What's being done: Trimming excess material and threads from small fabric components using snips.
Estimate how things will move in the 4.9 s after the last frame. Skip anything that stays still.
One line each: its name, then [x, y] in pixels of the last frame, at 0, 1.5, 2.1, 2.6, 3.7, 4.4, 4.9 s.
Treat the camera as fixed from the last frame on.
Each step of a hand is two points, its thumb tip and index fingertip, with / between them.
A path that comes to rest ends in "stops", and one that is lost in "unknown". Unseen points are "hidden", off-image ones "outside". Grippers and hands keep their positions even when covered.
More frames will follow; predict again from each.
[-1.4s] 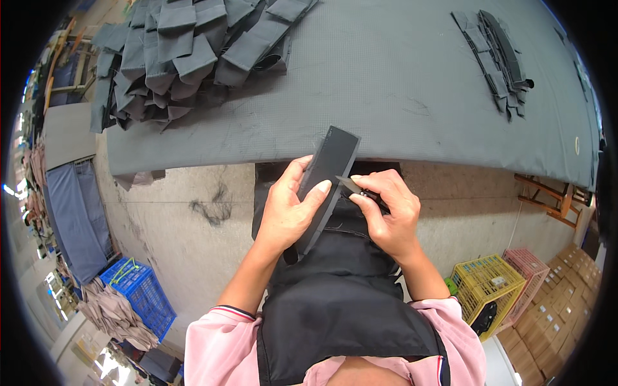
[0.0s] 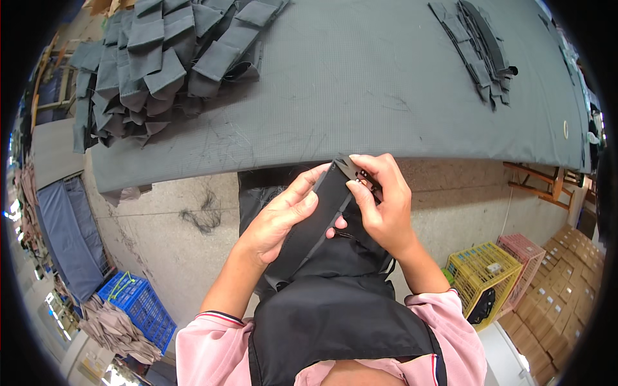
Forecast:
dark gray fabric strip with loops: [311, 220] [297, 224] [308, 227] [306, 229] [305, 186] [329, 192] [308, 189]
black thread snips with orange cord: [359, 175] [377, 186] [370, 185] [368, 192] [361, 187] [371, 138] [351, 186]
left hand: [316, 190]/[334, 170] [298, 194]/[313, 173] [319, 203]/[334, 183] [318, 203]/[334, 181] [316, 208]/[326, 186] [336, 212]/[320, 155] [321, 192]/[317, 165]
right hand: [349, 185]/[356, 159] [369, 192]/[373, 172] [364, 188]/[365, 170] [365, 201]/[368, 177] [367, 194]/[359, 182] [351, 142]/[355, 150] [348, 191]/[352, 172]

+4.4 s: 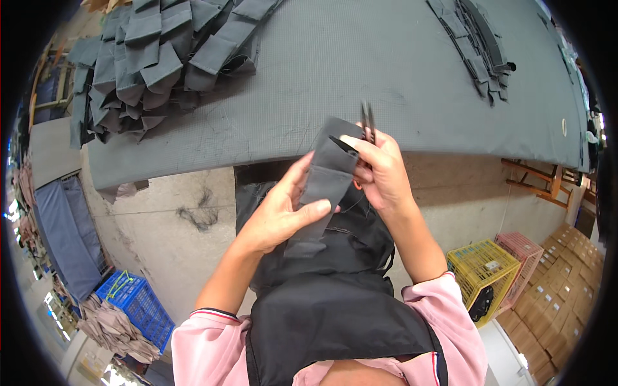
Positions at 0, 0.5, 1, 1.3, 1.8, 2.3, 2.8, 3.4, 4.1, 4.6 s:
dark gray fabric strip with loops: [325, 185] [305, 183] [306, 187] [308, 186] [311, 188] [314, 187] [312, 186] [315, 196] [314, 227] [321, 237]
black thread snips with orange cord: [369, 130] [348, 179] [348, 180] [349, 177] [331, 179] [333, 177] [348, 198] [339, 161] [331, 203] [330, 215]
left hand: [333, 205]/[316, 148] [318, 185]/[313, 158] [326, 195]/[319, 160] [324, 191]/[323, 164] [323, 189]/[327, 168] [323, 192]/[323, 157] [321, 188]/[313, 165] [315, 200]/[319, 193] [321, 215]/[317, 214] [321, 234]/[319, 236]
right hand: [348, 134]/[352, 143] [345, 184]/[349, 164] [347, 185]/[352, 167] [348, 184]/[353, 167] [334, 185]/[333, 167] [336, 181]/[333, 167] [329, 192]/[336, 189] [324, 175]/[325, 160] [341, 211]/[330, 191] [337, 227]/[324, 206]

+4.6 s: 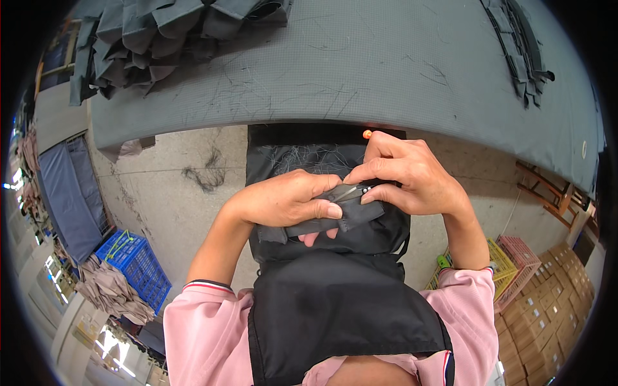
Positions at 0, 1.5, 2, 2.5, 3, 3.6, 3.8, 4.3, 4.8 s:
dark gray fabric strip with loops: [343, 212] [332, 176] [335, 155] [336, 147] [332, 143] [344, 146] [345, 150] [349, 155] [354, 156]
black thread snips with orange cord: [357, 190] [359, 173] [373, 177] [400, 162] [389, 149] [376, 139] [373, 143] [372, 149] [372, 149]
left hand: [344, 210]/[339, 211] [341, 176]/[341, 176] [333, 148]/[338, 140] [332, 153]/[341, 131] [328, 151]/[336, 129] [341, 167]/[342, 128] [343, 170]/[335, 128] [350, 174]/[344, 131] [351, 177]/[344, 131]
right hand: [363, 203]/[352, 178] [362, 181]/[359, 162] [369, 183]/[373, 169] [391, 168]/[399, 148] [379, 153]/[390, 133] [371, 145]/[379, 123] [375, 152]/[379, 129] [377, 161]/[368, 134] [383, 160]/[371, 134]

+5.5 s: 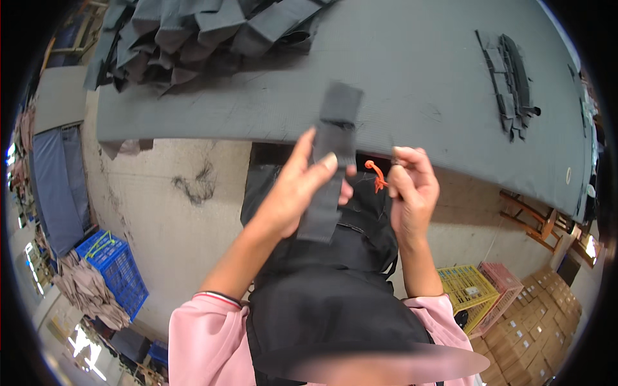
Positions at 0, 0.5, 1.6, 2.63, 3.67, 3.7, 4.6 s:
dark gray fabric strip with loops: [333, 156] [307, 131] [302, 124] [306, 118] [310, 117] [311, 117] [316, 124]
black thread snips with orange cord: [396, 159] [363, 219] [343, 212] [354, 211] [352, 212] [352, 212] [377, 209]
left hand: [335, 157]/[332, 134] [303, 103]/[307, 94] [289, 96]/[297, 95] [288, 94]/[295, 89] [292, 91]/[298, 87] [292, 91]/[298, 87] [293, 89]/[316, 89]
right hand: [389, 172]/[391, 153] [356, 223]/[362, 206] [339, 216]/[347, 202] [349, 217]/[358, 205] [350, 217]/[359, 202] [349, 216]/[359, 202] [364, 217]/[375, 194]

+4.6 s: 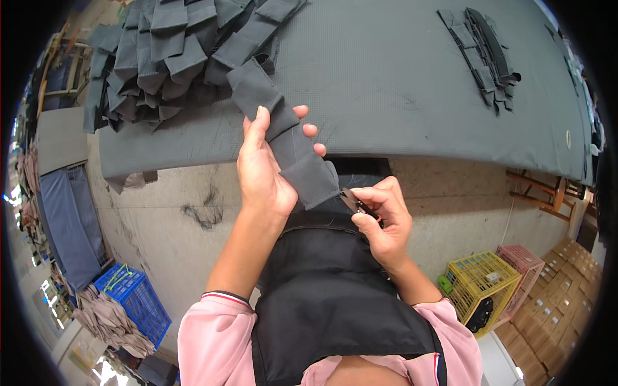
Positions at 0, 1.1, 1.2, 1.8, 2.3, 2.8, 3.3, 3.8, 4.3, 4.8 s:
dark gray fabric strip with loops: [287, 135] [303, 125] [309, 141] [306, 131] [318, 141] [315, 142] [314, 142] [325, 150] stops
black thread snips with orange cord: [359, 206] [346, 196] [347, 220] [372, 207] [397, 162] [352, 207] [350, 205] [353, 214] [343, 205] [348, 206]
left hand: [260, 107]/[282, 103] [280, 104]/[297, 95] [296, 111]/[307, 100] [304, 124]/[299, 101] [315, 136]/[312, 113] [312, 141]/[306, 110] [312, 137]/[304, 111] [318, 146]/[308, 118] [312, 142]/[315, 120] [310, 145]/[314, 121]
right hand: [348, 215]/[355, 191] [324, 206]/[321, 174] [333, 214]/[325, 200] [351, 208]/[345, 194] [370, 170]/[372, 168] [346, 213]/[352, 193] [344, 212]/[351, 191] [358, 222]/[356, 205] [344, 213]/[348, 196] [345, 211]/[353, 200]

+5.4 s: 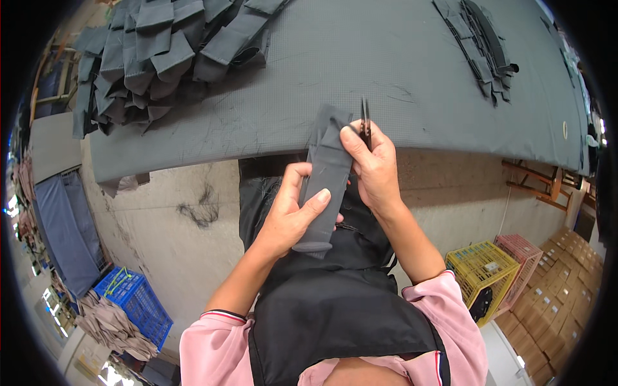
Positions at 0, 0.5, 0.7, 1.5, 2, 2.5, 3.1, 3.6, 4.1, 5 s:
dark gray fabric strip with loops: [326, 180] [307, 195] [307, 196] [311, 193] [305, 183] [316, 144] [304, 144] [303, 147] [306, 159] [300, 154]
black thread snips with orange cord: [366, 130] [364, 176] [361, 188] [345, 183] [369, 178] [370, 176] [372, 164] [354, 154] [345, 158] [344, 165]
left hand: [330, 193]/[320, 171] [320, 190]/[311, 168] [321, 189]/[312, 169] [325, 201]/[306, 188] [296, 155]/[284, 177] [269, 109]/[277, 107] [309, 149]/[305, 148] [308, 152]/[307, 149] [307, 141]/[307, 155] [300, 136]/[308, 129]
right hand: [344, 130]/[346, 138] [352, 184]/[362, 162] [353, 194]/[358, 171] [341, 191]/[343, 172] [354, 190]/[364, 163] [339, 173]/[343, 159] [356, 167]/[368, 145] [346, 157]/[353, 140] [323, 157]/[328, 142] [340, 175]/[338, 156]

